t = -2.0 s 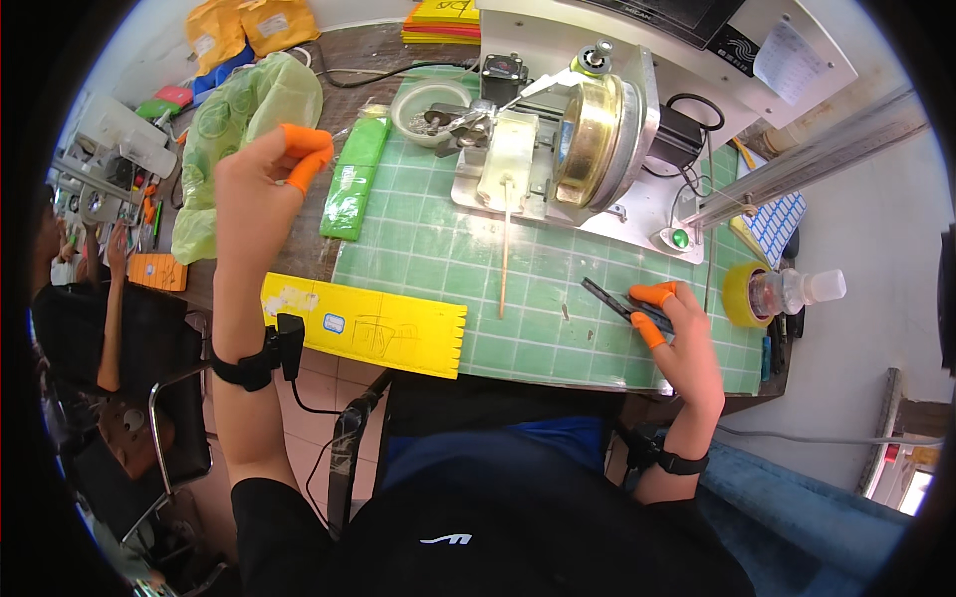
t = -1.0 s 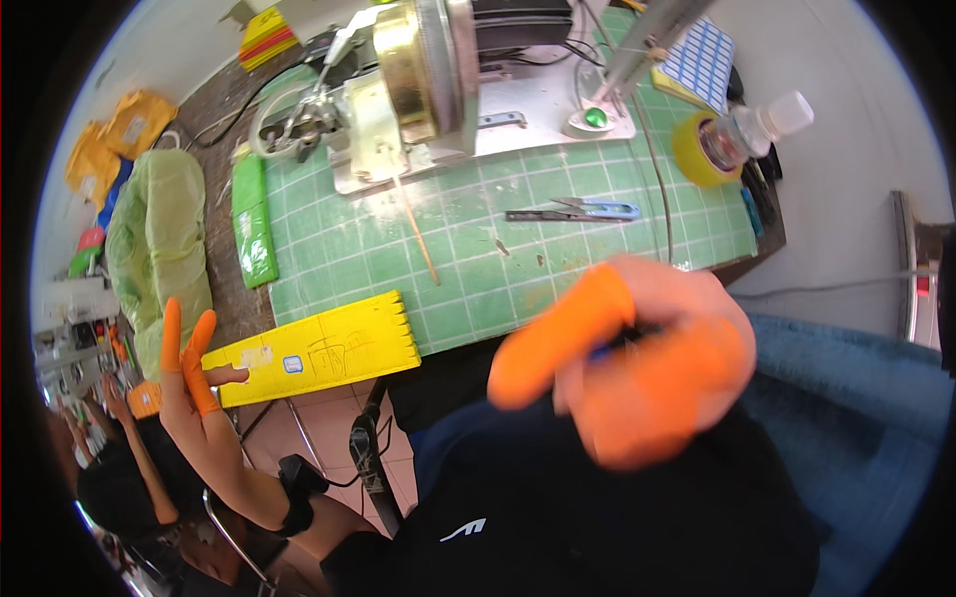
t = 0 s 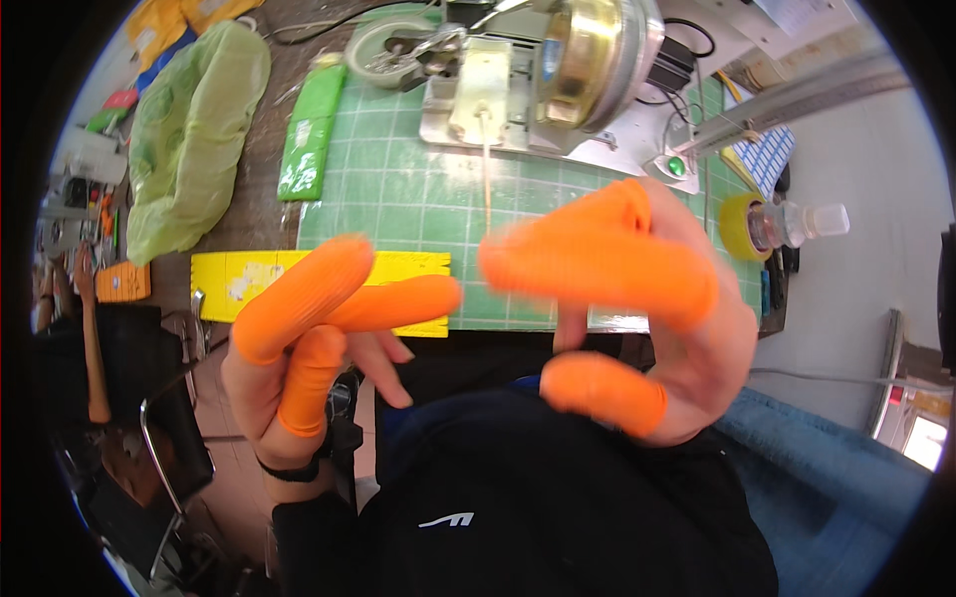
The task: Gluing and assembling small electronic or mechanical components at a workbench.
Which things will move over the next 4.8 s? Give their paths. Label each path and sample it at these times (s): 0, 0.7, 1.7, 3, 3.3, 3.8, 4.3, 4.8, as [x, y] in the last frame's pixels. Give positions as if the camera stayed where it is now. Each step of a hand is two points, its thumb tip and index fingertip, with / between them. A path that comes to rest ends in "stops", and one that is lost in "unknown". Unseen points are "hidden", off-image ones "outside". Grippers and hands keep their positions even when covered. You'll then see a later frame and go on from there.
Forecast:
left hand: [321, 358]/[343, 239] [285, 540]/[247, 197] [101, 408]/[90, 333] [335, 246]/[333, 160] [432, 275]/[427, 207] [269, 198]/[272, 159] [333, 74]/outside [415, 97]/[437, 26]
right hand: [532, 392]/[520, 263] [450, 373]/[419, 240] [325, 153]/[326, 148] [485, 229]/[426, 150] [424, 301]/[376, 154] [496, 254]/[492, 195] [454, 231]/[446, 183] [467, 58]/[465, 55]

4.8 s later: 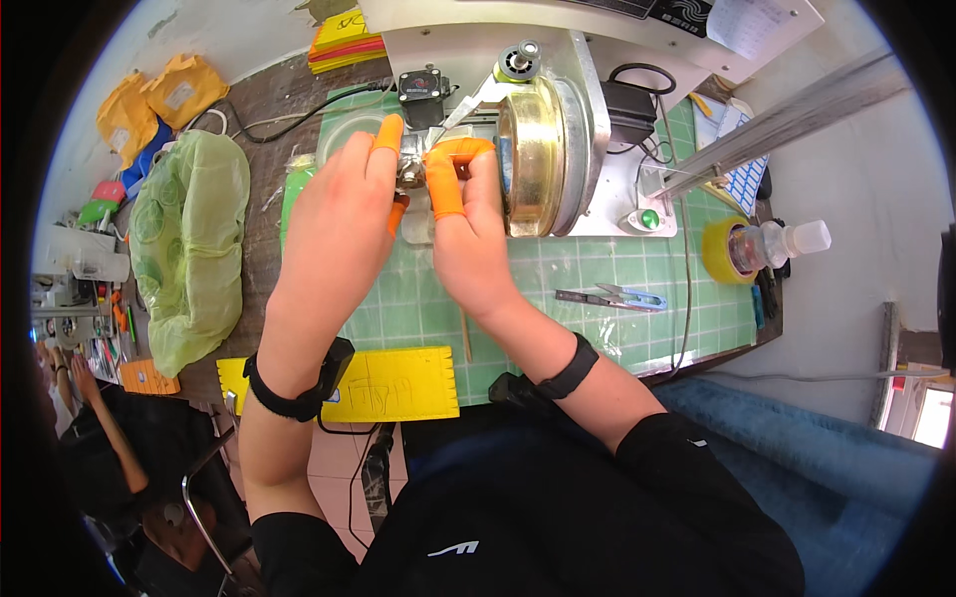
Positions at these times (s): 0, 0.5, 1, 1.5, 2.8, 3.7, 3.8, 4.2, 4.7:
small white glue bottle with teal tip: [802, 239] [802, 239] [802, 239] [802, 239] [822, 238] [584, 82] [584, 81] [558, 86] [579, 57]
left hand: [393, 201]/[399, 128] [373, 195]/[396, 136] [401, 175]/[390, 156] [391, 173]/[390, 156] [406, 201]/[402, 193] [422, 210]/[413, 196] stops
right hand: [433, 164]/[431, 157] [424, 172]/[428, 156] [419, 178]/[416, 148] [393, 185]/[402, 149] [809, 233]/[808, 228] [628, 75]/[608, 31] [625, 72]/[599, 35] [562, 94]/[549, 51] [477, 127]/[471, 92]

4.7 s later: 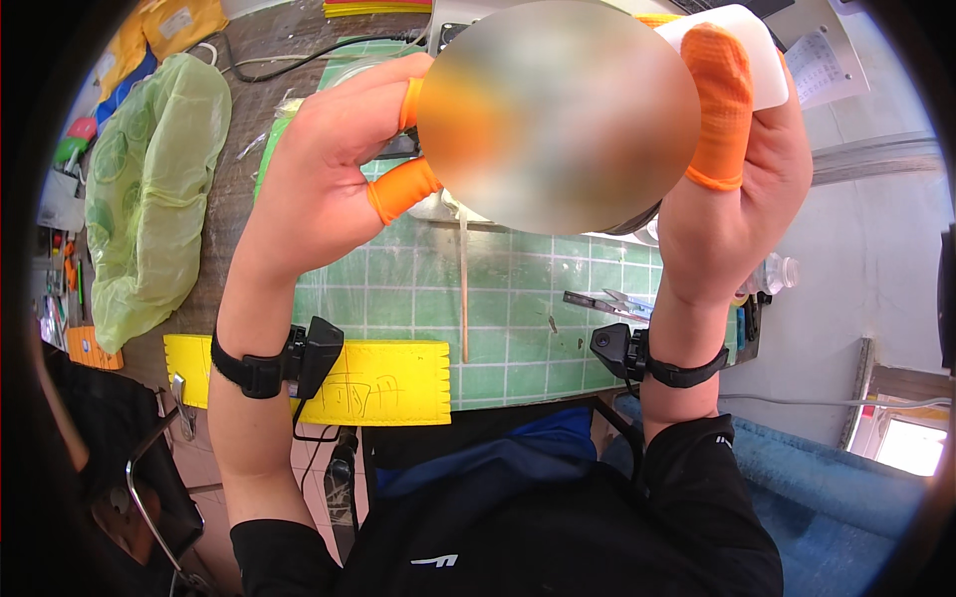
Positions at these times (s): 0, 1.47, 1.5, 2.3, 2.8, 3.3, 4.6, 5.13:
small white glue bottle with teal tip: [732, 60] hidden hidden [725, 339] stops
blue lighter: hidden hidden hidden [744, 337] [707, 409] [702, 407] [714, 401] [714, 402]
left hand: [467, 176]/[461, 157] [341, 108]/[361, 96] [340, 109]/[360, 96] [342, 109]/[354, 94] [321, 90]/[339, 78] [324, 85]/[342, 73] stops
right hand: [645, 84]/[603, 46] [716, 327]/[728, 349] [712, 326]/[724, 347] [729, 339]/[736, 331] [701, 398]/[685, 414] [699, 397]/[684, 414] [706, 390]/[691, 403] [706, 390]/[690, 404]

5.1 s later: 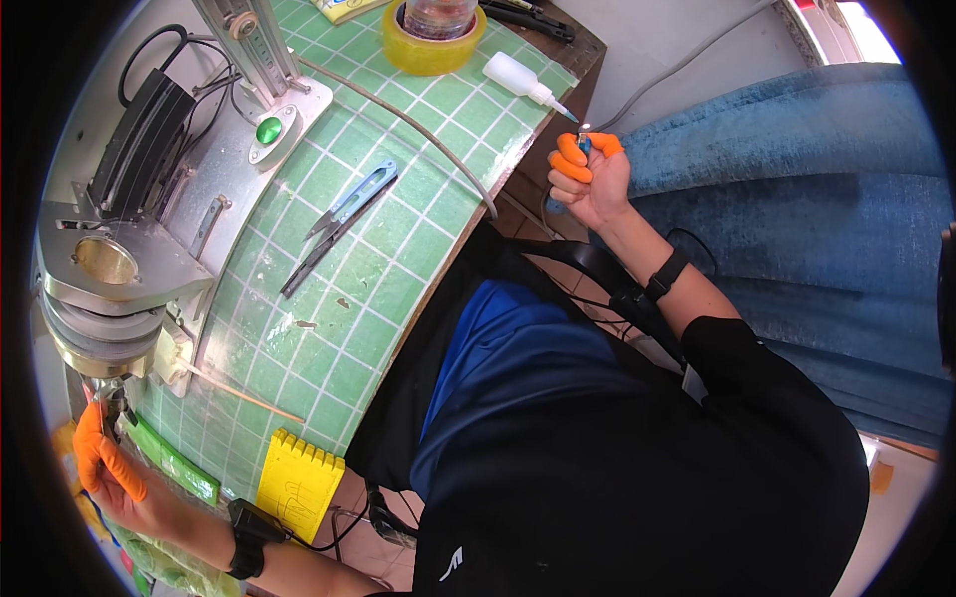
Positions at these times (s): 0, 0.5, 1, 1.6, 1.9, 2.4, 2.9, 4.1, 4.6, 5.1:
small white glue bottle with teal tip: [518, 79] [518, 79] [518, 79] [518, 79] [518, 79] [514, 75] hidden outside outside hidden
blue lighter: [584, 152] [585, 152] [583, 152] [640, 109] [606, 84] [507, 29] stops
left hand: [97, 437]/[91, 412] [97, 439]/[93, 418] [99, 441]/[92, 416] [106, 433]/[101, 423] [122, 429]/[113, 425] [121, 427]/[113, 426] [121, 426]/[115, 427] [130, 419]/[119, 426] [126, 415]/[119, 427] [126, 414]/[113, 417]
right hand: [589, 132]/[587, 162] [590, 131]/[588, 161] [589, 133]/[587, 164] [648, 92]/[631, 109] [584, 37]/[572, 54] [506, 83]/[525, 54] outside outside outside unknown

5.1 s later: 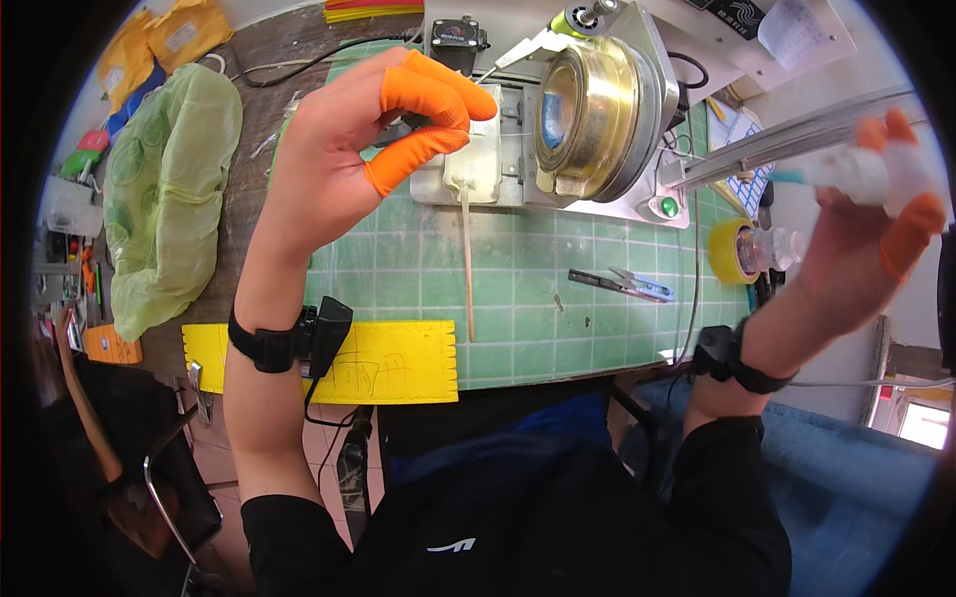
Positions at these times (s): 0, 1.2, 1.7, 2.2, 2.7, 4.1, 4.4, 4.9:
small white glue bottle with teal tip: [874, 176] [589, 30] [576, 33] [572, 31] [646, 63] [811, 251] stops
left hand: [448, 144]/[447, 125] [457, 151]/[452, 126] [459, 150]/[454, 124] [455, 149]/[449, 124] [398, 139]/[392, 124] [416, 120]/[421, 105] [453, 132]/[456, 120] [457, 142]/[452, 128]
right hand: [927, 214]/[881, 123] [622, 26]/outside [554, 35]/[538, 11] [491, 63]/[482, 39] [655, 76]/[602, 60] [668, 304]/[676, 299] [625, 308]/[628, 286] [620, 304]/[625, 285]

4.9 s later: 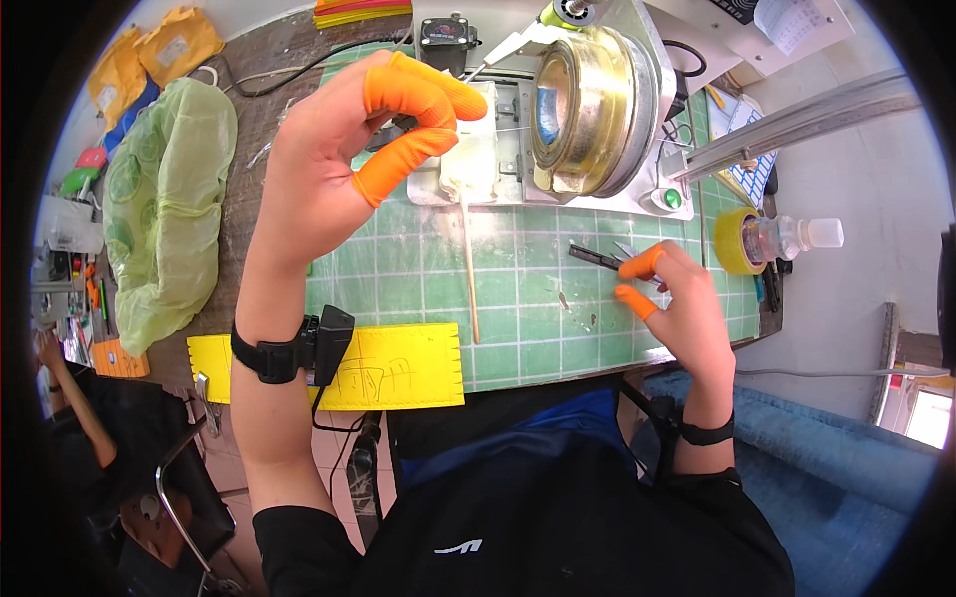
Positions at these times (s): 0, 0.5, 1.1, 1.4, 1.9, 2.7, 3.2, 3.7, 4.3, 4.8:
black tweezers: [614, 264] [615, 322] [787, 276] [699, 103] [653, 116] [679, 286] [624, 292] stops
thin wire strand: hidden hidden hidden [483, 134] [475, 134] [502, 146] hidden hidden hidden hidden
left hand: [442, 143]/[435, 129] [440, 144]/[434, 134] [446, 143]/[444, 126] [444, 148]/[441, 127] [449, 152]/[446, 131] [454, 157]/[445, 144] [467, 148]/[469, 125] [539, 133]/[541, 119] [191, 578]/[186, 577] [211, 519]/[181, 521]
right hand: [624, 297]/[628, 278] [626, 331]/[632, 313] [819, 318]/[821, 265] [689, 113]/[669, 36] [561, 136]/[583, 85] [648, 308]/[662, 281] [662, 271]/[666, 244] [750, 181]/[759, 169] [737, 230]/[755, 206] [585, 468]/[607, 406]

